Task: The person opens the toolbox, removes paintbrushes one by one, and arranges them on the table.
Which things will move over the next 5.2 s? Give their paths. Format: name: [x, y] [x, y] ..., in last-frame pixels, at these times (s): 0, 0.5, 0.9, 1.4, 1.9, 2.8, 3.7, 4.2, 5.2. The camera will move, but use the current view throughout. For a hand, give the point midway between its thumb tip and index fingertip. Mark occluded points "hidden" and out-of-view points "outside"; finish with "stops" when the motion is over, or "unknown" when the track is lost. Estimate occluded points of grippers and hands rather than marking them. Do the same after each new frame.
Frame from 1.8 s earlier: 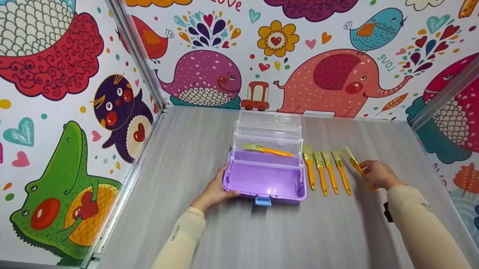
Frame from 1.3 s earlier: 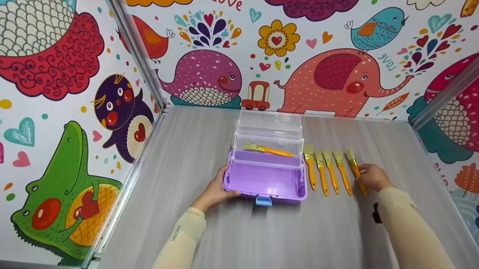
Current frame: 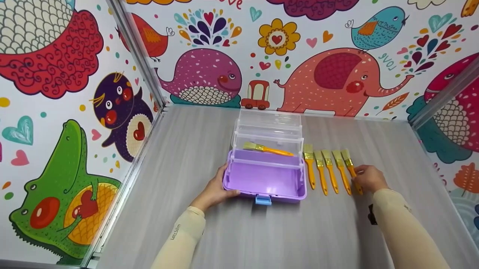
right hand: [354, 181] [355, 181] [356, 181] [357, 181] [360, 181] [351, 161] [285, 153] [274, 154] [272, 153]

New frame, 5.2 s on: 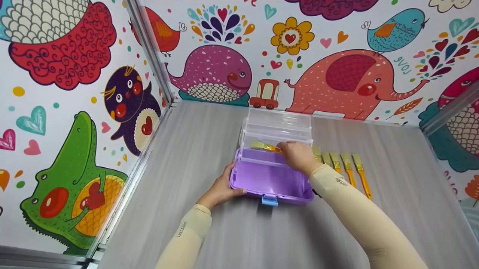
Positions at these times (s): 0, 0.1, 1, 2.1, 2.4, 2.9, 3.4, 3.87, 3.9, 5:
yellow-handled paintbrush: [275, 149] [275, 149] [277, 150] [276, 152] [276, 151] [278, 150] [281, 146] [290, 148] [292, 148] [328, 150]
right hand: [280, 153] [280, 153] [281, 154] [281, 157] [282, 156] [283, 154] [285, 154] [295, 155] [296, 155] [331, 159]

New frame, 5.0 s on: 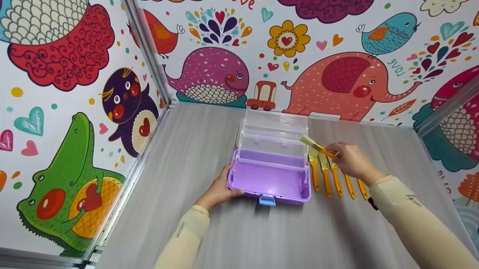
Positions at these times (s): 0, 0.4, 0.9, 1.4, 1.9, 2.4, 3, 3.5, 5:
yellow-handled paintbrush: [324, 150] [339, 152] [357, 157] [366, 160] [369, 164] [369, 168] [371, 173] stops
right hand: [328, 159] [343, 162] [360, 167] [367, 171] [368, 173] [370, 177] [372, 183] [372, 181] [371, 186]

